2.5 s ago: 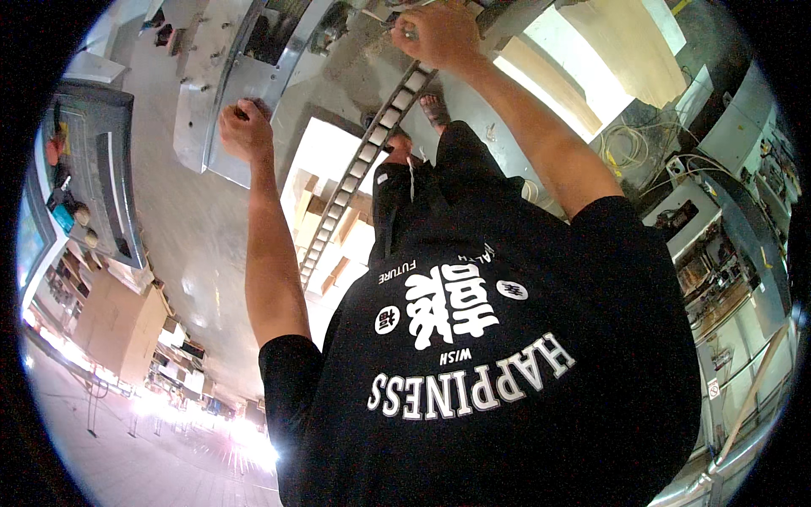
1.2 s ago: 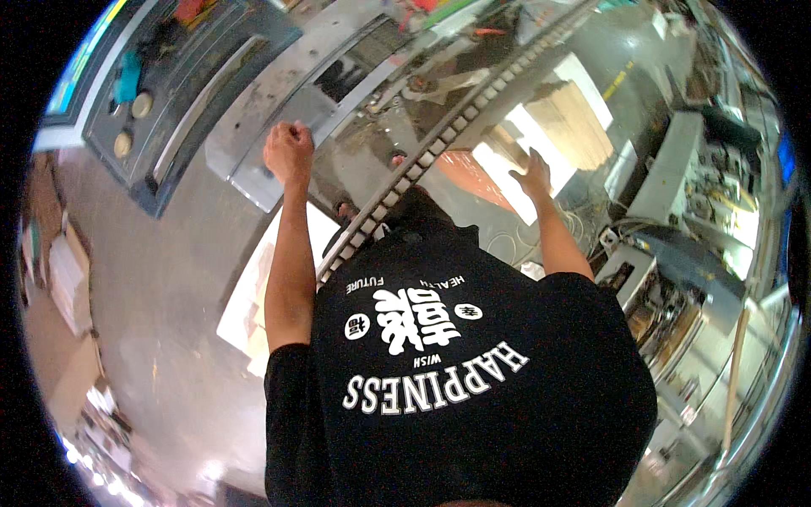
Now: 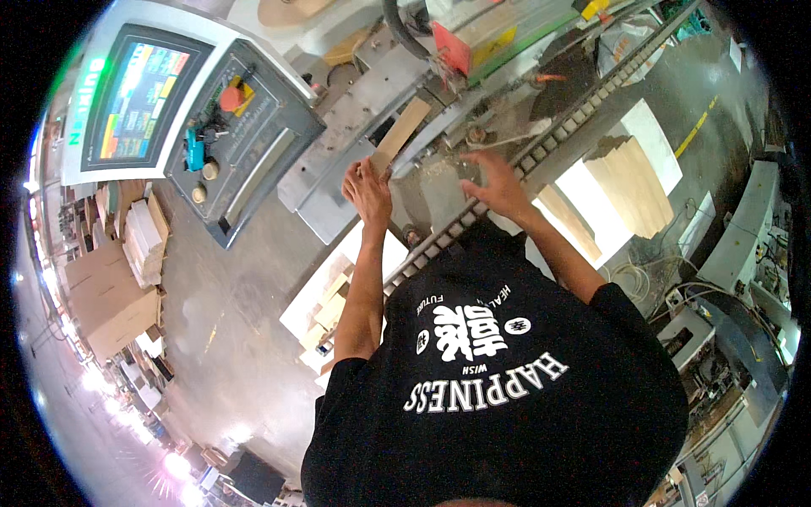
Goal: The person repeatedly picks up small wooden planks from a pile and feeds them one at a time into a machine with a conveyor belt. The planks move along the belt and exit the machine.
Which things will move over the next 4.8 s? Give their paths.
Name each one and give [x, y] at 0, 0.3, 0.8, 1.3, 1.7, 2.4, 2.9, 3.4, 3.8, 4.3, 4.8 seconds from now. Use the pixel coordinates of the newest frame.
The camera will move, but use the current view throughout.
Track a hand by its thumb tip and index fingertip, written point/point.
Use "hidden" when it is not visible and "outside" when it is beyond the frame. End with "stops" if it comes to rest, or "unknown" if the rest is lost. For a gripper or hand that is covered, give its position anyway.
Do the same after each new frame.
small wooden plank: [397, 137] [389, 118] [404, 113] [422, 90] hidden hidden hidden hidden hidden hidden hidden
small wooden plank: [569, 219] [569, 219] [569, 219] [569, 219] [569, 219] [525, 192] [412, 165] [382, 130] [382, 130] [411, 103] [424, 87]
left hand: [386, 172]/[368, 158] [375, 146]/[356, 136] [370, 158]/[374, 137] [415, 112]/[412, 94] [381, 139]/[380, 130] [501, 201]/[513, 171] [388, 196]/[378, 173] [368, 155]/[357, 145] [359, 172]/[353, 155] [381, 139]/[386, 122] [403, 113]/[400, 106]
right hand: [462, 187]/[466, 154] [393, 146]/[396, 126] [388, 137]/[388, 119] [432, 141]/[428, 132] [566, 233]/[582, 201] [569, 215]/[562, 199] [482, 166]/[471, 144] [383, 164]/[380, 146] [372, 163]/[372, 138] [405, 117]/[406, 106] [510, 163]/[523, 141]

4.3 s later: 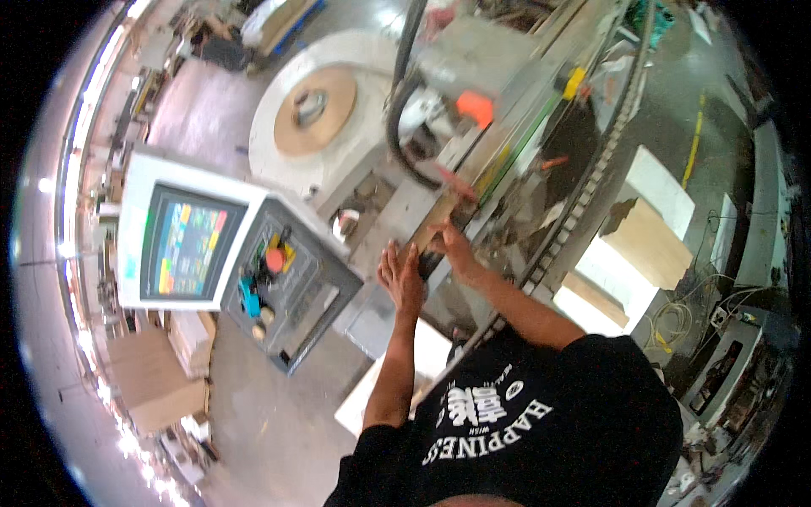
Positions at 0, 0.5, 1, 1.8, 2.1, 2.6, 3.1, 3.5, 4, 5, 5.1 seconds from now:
small wooden plank: [432, 223] [440, 206] hidden hidden hidden hidden hidden hidden hidden hidden hidden
small wooden plank: [594, 297] [594, 297] [594, 292] [445, 280] [404, 265] [403, 264] [422, 237] [443, 218] hidden hidden hidden
small wooden plank: hidden hidden hidden [593, 296] [593, 296] [593, 296] [593, 296] [593, 296] [590, 294] [461, 276] [429, 266]
left hand: [412, 262]/[413, 246] [427, 234]/[423, 228] [416, 305]/[413, 298] [439, 298]/[425, 281] [408, 274]/[390, 261] [390, 303]/[383, 289] [407, 280]/[402, 261] [430, 249]/[424, 230] [414, 238]/[398, 226] [454, 290]/[440, 272] [426, 285]/[408, 274]
right hand: [428, 242]/[428, 228] [530, 262]/[538, 236] [597, 303]/[601, 287] [478, 290]/[470, 261] [429, 282]/[425, 261] [407, 287]/[404, 259] [426, 254]/[423, 228] [450, 243]/[442, 230] [578, 300]/[590, 274] [491, 274]/[485, 252] [470, 269]/[469, 246]

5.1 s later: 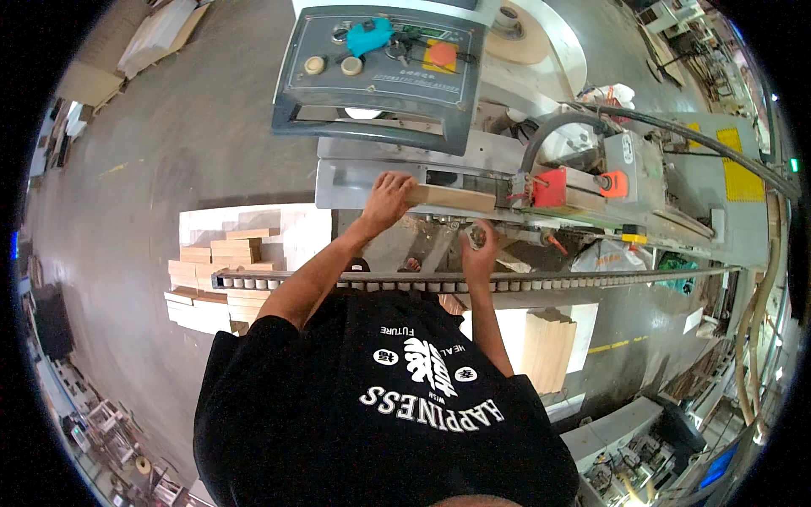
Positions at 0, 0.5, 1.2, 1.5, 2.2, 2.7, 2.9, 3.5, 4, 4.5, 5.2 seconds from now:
small wooden plank: [444, 196] [431, 172] [468, 178] [489, 178] hidden hidden hidden hidden hidden hidden hidden
small wooden plank: hidden [490, 328] [490, 328] [490, 328] [491, 334] [504, 334] [514, 330] [444, 200] [440, 173] [446, 176] [485, 171]
left hand: [415, 203]/[416, 181] [384, 180]/[393, 161] [431, 182]/[442, 155] [475, 184]/[475, 153] [378, 209]/[370, 186] [385, 214]/[384, 192] [438, 253]/[449, 231] [411, 209]/[414, 187] [414, 182]/[408, 154] [405, 183]/[398, 150] [458, 173]/[455, 144]
right hand: [460, 233]/[477, 220] [433, 186]/[438, 175] [482, 187]/[484, 180] [479, 218]/[490, 205] [476, 345]/[499, 334] [494, 348]/[515, 341] [504, 343]/[522, 333] [463, 244]/[482, 228] [452, 185]/[452, 179] [460, 191]/[465, 184] [502, 273]/[499, 262]

